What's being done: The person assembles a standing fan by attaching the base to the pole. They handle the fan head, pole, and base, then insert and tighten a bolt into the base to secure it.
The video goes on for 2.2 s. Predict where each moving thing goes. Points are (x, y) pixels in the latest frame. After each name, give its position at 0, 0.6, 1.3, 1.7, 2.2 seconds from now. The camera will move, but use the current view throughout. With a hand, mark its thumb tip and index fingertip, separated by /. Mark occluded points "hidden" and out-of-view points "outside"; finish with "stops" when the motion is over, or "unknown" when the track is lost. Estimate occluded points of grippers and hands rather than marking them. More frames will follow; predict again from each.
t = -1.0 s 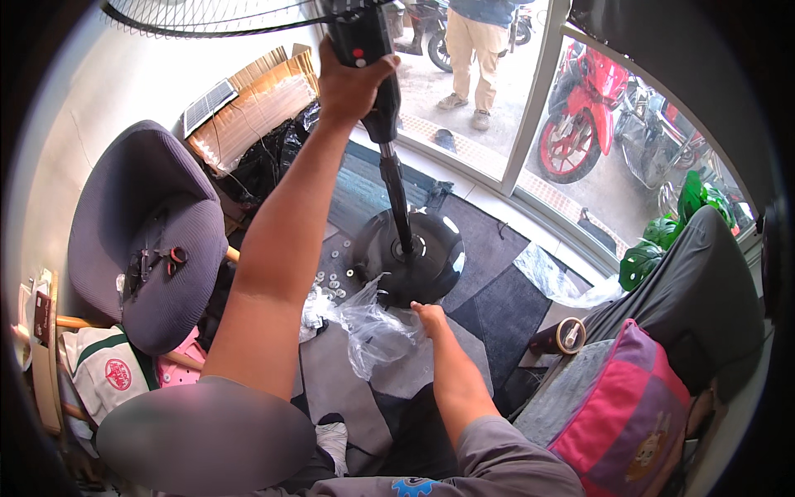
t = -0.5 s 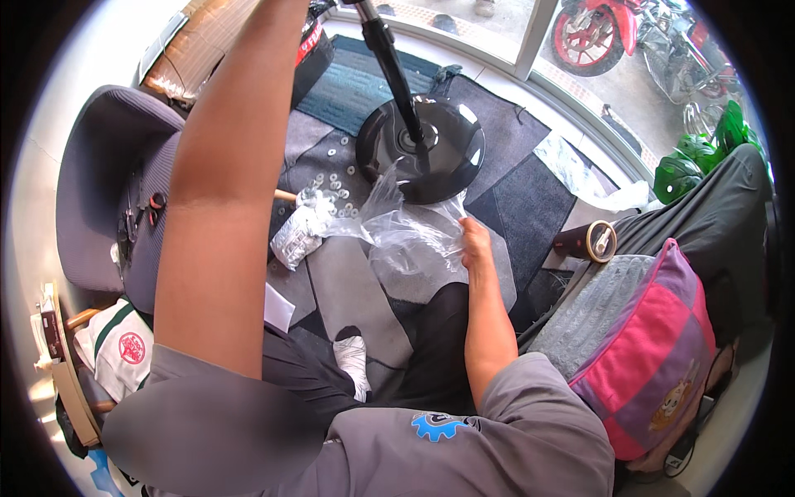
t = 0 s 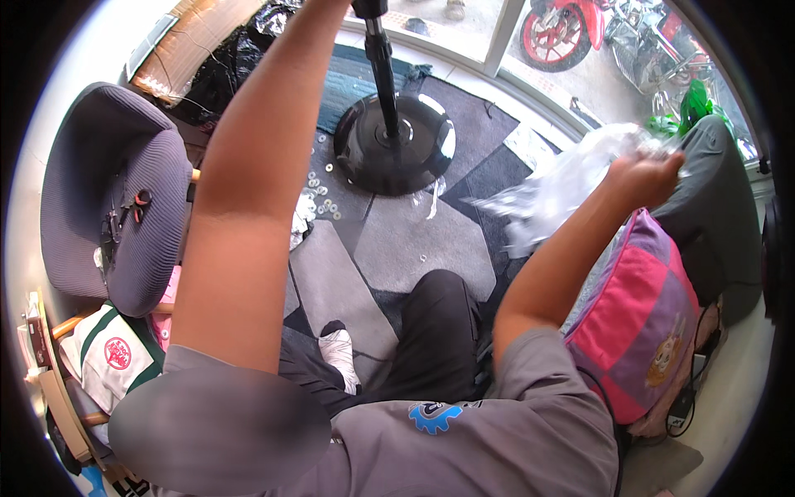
black standing fan: (378, 47) (375, 50) (377, 49) (397, 50) hidden
clear plastic bag: (569, 193) (505, 246) stops
right hand: (667, 148)/(655, 143) (600, 58)/(605, 60) outside outside unknown

